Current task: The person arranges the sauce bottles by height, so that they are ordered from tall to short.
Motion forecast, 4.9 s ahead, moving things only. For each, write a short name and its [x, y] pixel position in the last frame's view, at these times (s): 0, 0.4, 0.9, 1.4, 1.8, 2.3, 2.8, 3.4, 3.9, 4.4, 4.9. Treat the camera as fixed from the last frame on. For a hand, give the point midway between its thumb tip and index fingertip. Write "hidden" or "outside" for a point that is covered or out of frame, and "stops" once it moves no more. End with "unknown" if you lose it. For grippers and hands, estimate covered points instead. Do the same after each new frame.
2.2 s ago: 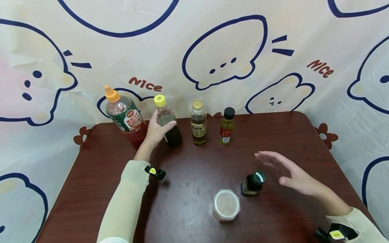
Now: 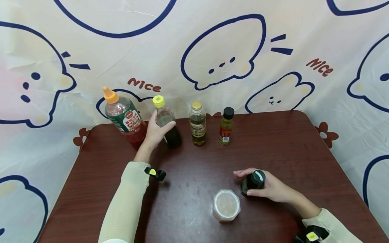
small dark green bottle: [253, 182] [255, 176] [259, 160] [260, 146] [260, 135] [257, 131] [253, 127] stops
right hand: [239, 183] [240, 177] [245, 161] [247, 145] [247, 134] [245, 130] [241, 127] [239, 129] [239, 129] [240, 131] [240, 127]

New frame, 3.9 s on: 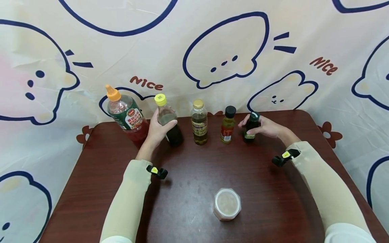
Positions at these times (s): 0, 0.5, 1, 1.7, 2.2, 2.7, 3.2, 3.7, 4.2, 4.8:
right hand: [241, 128] [241, 130] [241, 126] [269, 139] [266, 171] [245, 192] [227, 200] [221, 202] [220, 205] [222, 202]

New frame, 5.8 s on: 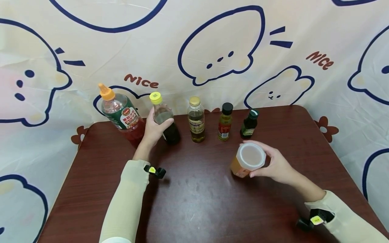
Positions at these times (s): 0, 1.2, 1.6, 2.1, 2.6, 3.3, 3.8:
honey jar with white lid: [248, 160] [275, 130] [276, 123] stops
right hand: [243, 157] [270, 125] [272, 118] [272, 115] [271, 116] [274, 117] [275, 115]

